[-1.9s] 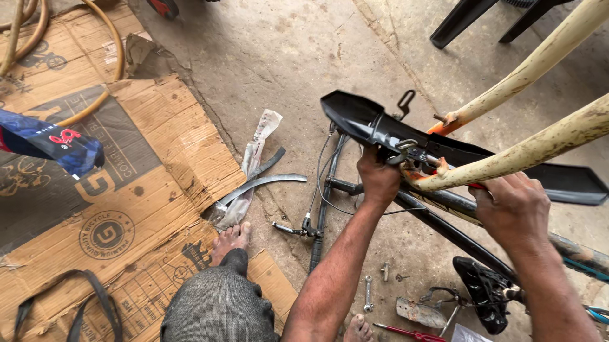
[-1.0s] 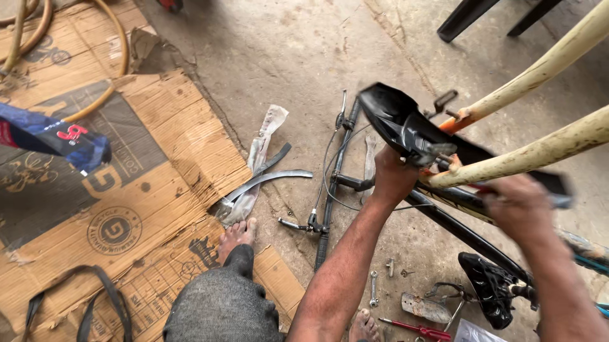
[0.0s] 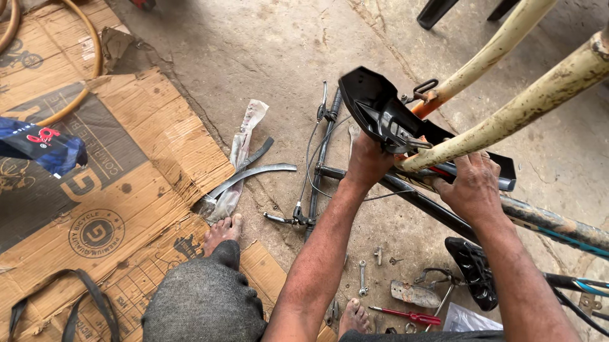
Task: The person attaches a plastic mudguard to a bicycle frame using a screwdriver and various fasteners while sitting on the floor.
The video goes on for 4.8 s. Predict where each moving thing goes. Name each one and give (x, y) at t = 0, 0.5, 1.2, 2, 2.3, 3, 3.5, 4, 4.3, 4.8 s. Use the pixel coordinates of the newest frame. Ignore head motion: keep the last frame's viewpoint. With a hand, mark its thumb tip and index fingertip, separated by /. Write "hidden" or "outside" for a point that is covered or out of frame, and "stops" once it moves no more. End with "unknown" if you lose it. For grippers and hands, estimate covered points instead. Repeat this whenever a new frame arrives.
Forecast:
black plastic mudguard: (428, 131) (432, 134) (432, 134) (431, 137) (428, 138) (434, 144) (437, 149) (448, 159) (450, 166) (458, 175)
cream and orange bicycle fork: (500, 123) (499, 137) (494, 148) (482, 154) (478, 156) (488, 150) (487, 140) (467, 125) (439, 110) (434, 117)
black brake caliper: (400, 140) (385, 139) (378, 145) (373, 143) (375, 147) (371, 150) (374, 151) (375, 145) (373, 138) (383, 140)
left hand: (400, 145)/(393, 134) (383, 137)/(385, 138) (381, 144)/(380, 139) (381, 161)/(383, 166) (380, 159)/(383, 163) (385, 160)/(384, 153) (385, 170)/(381, 159) (380, 173)/(376, 150) (381, 175)/(373, 145) (343, 163)/(340, 144)
right hand: (432, 181)/(446, 149) (428, 152)/(453, 128) (451, 168)/(460, 140) (520, 154)/(503, 129) (528, 144)/(503, 115) (457, 166)/(464, 141) (461, 186)/(462, 156) (431, 164)/(437, 152) (418, 179)/(422, 156) (430, 182)/(399, 151)

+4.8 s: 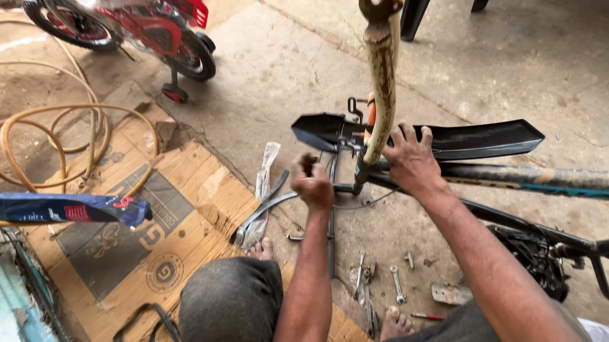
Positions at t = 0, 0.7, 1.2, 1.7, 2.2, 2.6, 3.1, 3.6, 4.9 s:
cream and orange bicycle fork: (383, 100) (377, 98) (382, 118) (387, 124) (388, 126) (389, 127) (388, 126) (390, 117) (390, 104)
black brake caliper: (350, 131) (353, 115) (355, 108) stops
left hand: (321, 158)/(315, 145) (364, 117)/(353, 90) (371, 117)/(359, 92) (375, 110)/(365, 98) (374, 110)/(366, 102) (372, 111)/(364, 102) (372, 111)/(366, 106) (371, 114)/(362, 94) (372, 114)/(360, 96)
right hand: (403, 152)/(366, 136) (398, 149)/(368, 135) (404, 201)/(398, 197) (420, 281)/(418, 275) (415, 282)/(414, 274) (383, 282)/(383, 278) (390, 292)/(389, 284) (388, 201)/(388, 198) (379, 152)/(379, 151)

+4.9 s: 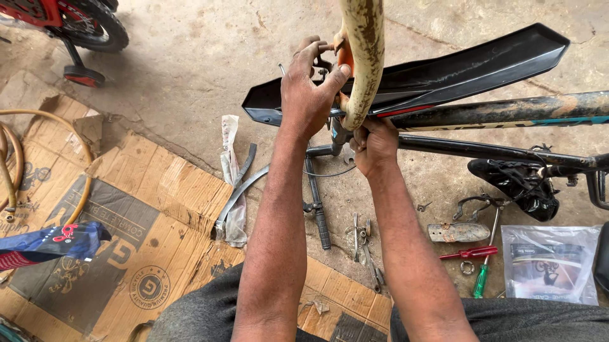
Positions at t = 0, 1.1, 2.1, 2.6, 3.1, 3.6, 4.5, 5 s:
black plastic mudguard: (409, 84) (409, 90) (365, 82) (359, 71) (384, 87) (405, 84) (401, 78) (402, 75)
cream and orange bicycle fork: (366, 52) (356, 74) (287, 84) (292, 104) (310, 55) (360, 57) (366, 59) (372, 60)
left hand: (347, 71)/(326, 47) (340, 74)/(329, 47) (331, 98)/(327, 92) (331, 101)/(325, 90) (328, 80)/(322, 77) (347, 72)/(330, 50) (346, 74)/(331, 55) (342, 77)/(327, 57)
right hand: (359, 115)/(358, 114) (405, 234)/(409, 230) (353, 105)/(355, 100) (375, 110)/(380, 102) (361, 119)/(364, 108) (364, 111)/(379, 98) (362, 107)/(378, 91) (358, 106)/(368, 91)

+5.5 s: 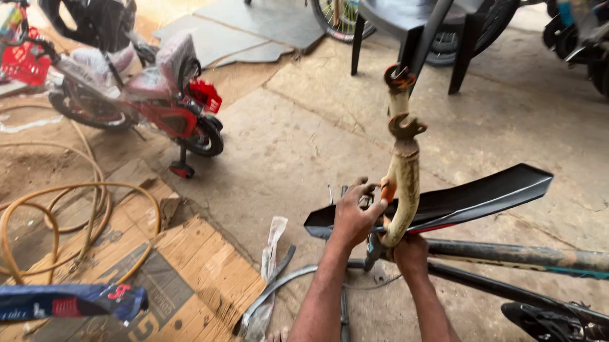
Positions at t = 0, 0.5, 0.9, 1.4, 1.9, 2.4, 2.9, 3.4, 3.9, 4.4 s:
black plastic mudguard: (433, 207) (433, 212) (429, 209) (425, 214) (423, 215) (424, 215) (423, 219) stops
cream and orange bicycle fork: (407, 190) (407, 194) (401, 193) (401, 197) (395, 198) (389, 195) (382, 199) (385, 201) (383, 198) (385, 195)
left hand: (383, 204)/(372, 188) (379, 196)/(365, 181) (372, 195)/(362, 180) (368, 196)/(359, 182) (371, 193)/(360, 180) (371, 190)/(363, 178) (371, 190)/(364, 178) (372, 191)/(365, 180) (374, 195)/(368, 181) (377, 196)/(362, 178)
right hand: (389, 234)/(387, 241) (386, 231)/(383, 226) (382, 233)/(382, 229) (381, 230)/(378, 232) (379, 232)/(375, 228) (377, 233)/(376, 234) (385, 238)/(377, 241) (385, 235)/(377, 239) (384, 239)/(377, 239) (384, 234)/(376, 235)

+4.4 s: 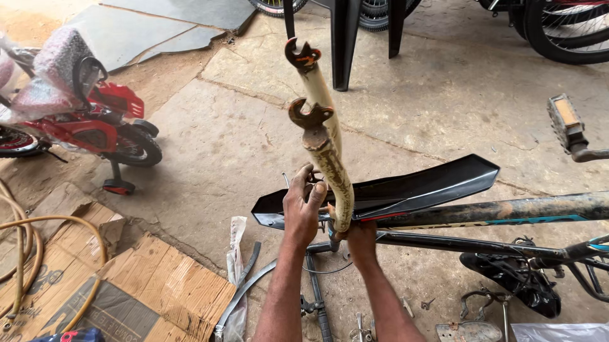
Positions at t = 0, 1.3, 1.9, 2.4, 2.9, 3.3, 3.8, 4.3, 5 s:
black plastic mudguard: (379, 197) (381, 197) (385, 206) (384, 201) (385, 204) (384, 203) (394, 207) (390, 200) (396, 199)
cream and orange bicycle fork: (336, 178) (316, 169) (302, 174) (319, 165) (318, 175) (307, 203) (389, 175) (384, 163) (386, 167)
long flat steel wrench: hidden (353, 254) (353, 254) (353, 254) (353, 254) (351, 255) (395, 321) (342, 221) (347, 225)
black brake caliper: (312, 181) (310, 192) (312, 196) (313, 198) (318, 196) (322, 194) (326, 192) stops
left hand: (321, 184)/(308, 166) (316, 197)/(302, 175) (332, 207)/(324, 186) (320, 205)/(306, 187) (326, 209)/(314, 195) (323, 203)/(320, 189) (329, 211)/(319, 202) stops
right hand: (344, 215)/(338, 218) (397, 296)/(395, 294) (416, 338)/(420, 332) outside (367, 278)/(366, 267) (354, 267)/(350, 259) outside (396, 223)/(381, 205) (386, 224)/(377, 218)

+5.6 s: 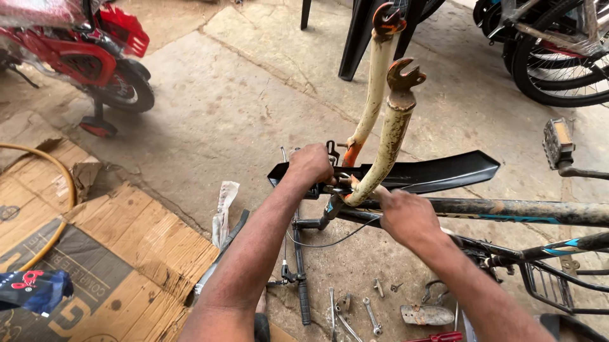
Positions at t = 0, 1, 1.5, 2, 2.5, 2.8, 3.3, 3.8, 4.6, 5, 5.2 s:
cream and orange bicycle fork: (389, 147) (372, 154) (355, 143) (354, 147) (354, 150) (364, 148) (367, 148) (364, 150) (366, 150) (371, 147) (368, 153)
small silver spanner: (372, 315) (371, 309) (365, 206) (352, 212) (355, 209) (355, 209) (365, 207) (352, 214) (361, 208) (367, 206) (363, 209)
long flat steel wrench: (366, 187) (429, 311) stops
right hand: (392, 206)/(381, 196) (368, 316)/(373, 311) (357, 213)/(357, 201) (347, 209)/(346, 199) (348, 205)/(344, 198) (349, 206)/(352, 196) (357, 216)/(353, 210) (345, 208)/(347, 207) (351, 208)/(357, 194) (356, 216)/(353, 214) (352, 213)/(354, 202)

